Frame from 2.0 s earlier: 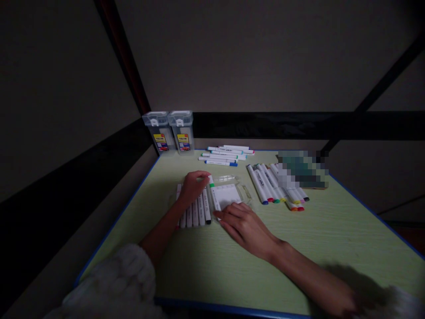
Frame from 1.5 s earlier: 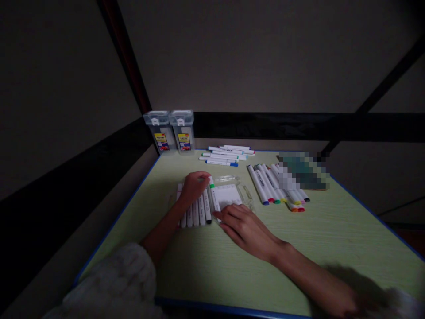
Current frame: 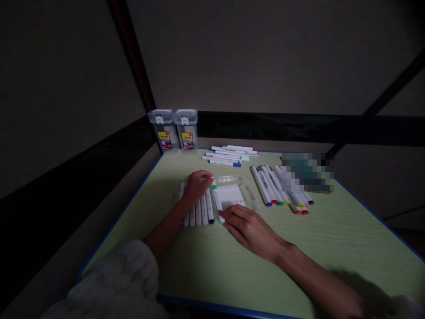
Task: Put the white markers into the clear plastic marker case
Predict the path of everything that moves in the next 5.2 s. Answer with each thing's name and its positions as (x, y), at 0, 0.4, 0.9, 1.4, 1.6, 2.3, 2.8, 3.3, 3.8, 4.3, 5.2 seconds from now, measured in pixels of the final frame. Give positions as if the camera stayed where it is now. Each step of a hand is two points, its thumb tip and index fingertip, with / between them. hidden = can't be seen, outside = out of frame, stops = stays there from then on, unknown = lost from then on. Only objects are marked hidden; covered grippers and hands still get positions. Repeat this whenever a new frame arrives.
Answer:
left hand: (212, 179)/(214, 178) (211, 179)/(214, 178) (211, 179)/(214, 178) (208, 178)/(214, 177) (206, 179)/(214, 177) (203, 182)/(213, 178) (211, 179)/(214, 179) (213, 182)/(215, 180) stops

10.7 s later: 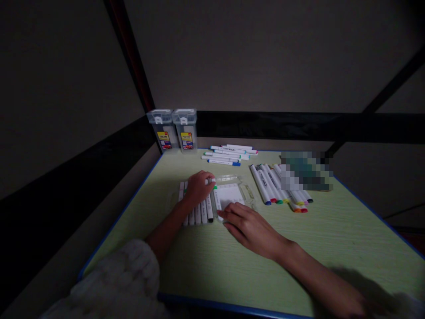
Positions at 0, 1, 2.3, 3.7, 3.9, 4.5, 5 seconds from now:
left hand: (213, 183)/(214, 180) (216, 182)/(214, 178) (226, 167)/(223, 159) (225, 168)/(222, 164) (225, 167)/(222, 163) (220, 167)/(222, 164) (221, 168)/(222, 164)

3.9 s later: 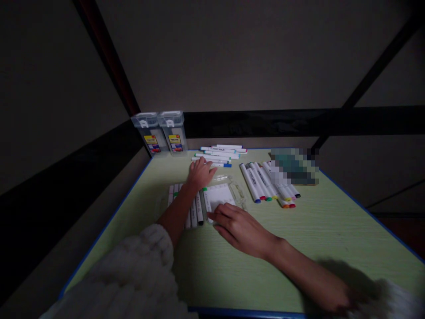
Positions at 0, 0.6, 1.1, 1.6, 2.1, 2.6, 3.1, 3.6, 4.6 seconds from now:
white marker with blue cap: (216, 165) (216, 165) (216, 166) (216, 166) (216, 166) (217, 169) (216, 169) (216, 167) (207, 172)
left hand: (216, 169)/(213, 165) (211, 169)/(213, 165) (211, 170)/(213, 165) (211, 170)/(213, 165) (211, 170)/(212, 165) (211, 170)/(211, 170) (211, 171)/(211, 171) (211, 170)/(212, 168) (204, 175)/(205, 175)

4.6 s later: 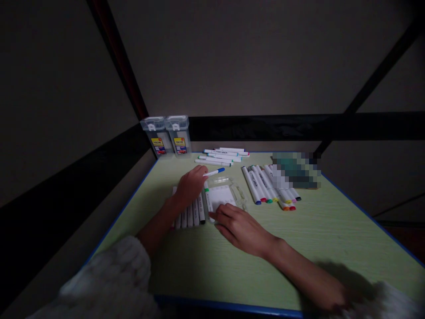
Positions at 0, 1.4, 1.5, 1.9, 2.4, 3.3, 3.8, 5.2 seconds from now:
white marker with blue cap: (210, 174) (222, 192) (222, 193) (223, 199) (221, 202) (220, 200) (221, 201) (231, 198)
left hand: (207, 177)/(208, 176) (215, 198)/(218, 194) (216, 199)/(219, 195) (218, 202)/(222, 198) (214, 205)/(212, 196) (208, 200)/(203, 190) (208, 198)/(203, 190) (214, 206)/(206, 202)
right hand: (217, 226)/(208, 219) (226, 214)/(218, 206) (229, 211)/(221, 202) (233, 206)/(225, 198) (229, 209)/(222, 202) (229, 209)/(226, 203) (228, 210)/(225, 205) (233, 200)/(231, 197)

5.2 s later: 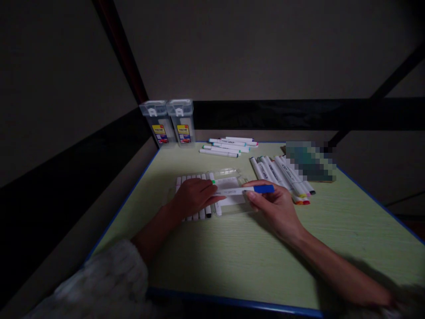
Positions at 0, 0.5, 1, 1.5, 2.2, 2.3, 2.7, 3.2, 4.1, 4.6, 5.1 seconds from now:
white marker with blue cap: (242, 191) (247, 193) (245, 192) (239, 196) (235, 201) (235, 201) (235, 202) (235, 198) (235, 204) (235, 201) (234, 201)
left hand: (223, 199)/(213, 194) (227, 204)/(215, 201) (225, 204)/(220, 197) (219, 194)/(228, 183) (219, 194)/(233, 181) (219, 194)/(233, 182) (218, 193)/(232, 181) (217, 192)/(231, 180) stops
right hand: (246, 193)/(242, 189) (237, 198)/(231, 195) (242, 193)/(234, 193) (238, 196)/(227, 194) (233, 201)/(233, 213) (233, 202)/(232, 214) (233, 201)/(228, 208) (233, 200)/(226, 193) (233, 203)/(230, 203) (233, 201)/(230, 196) (233, 202)/(229, 192)

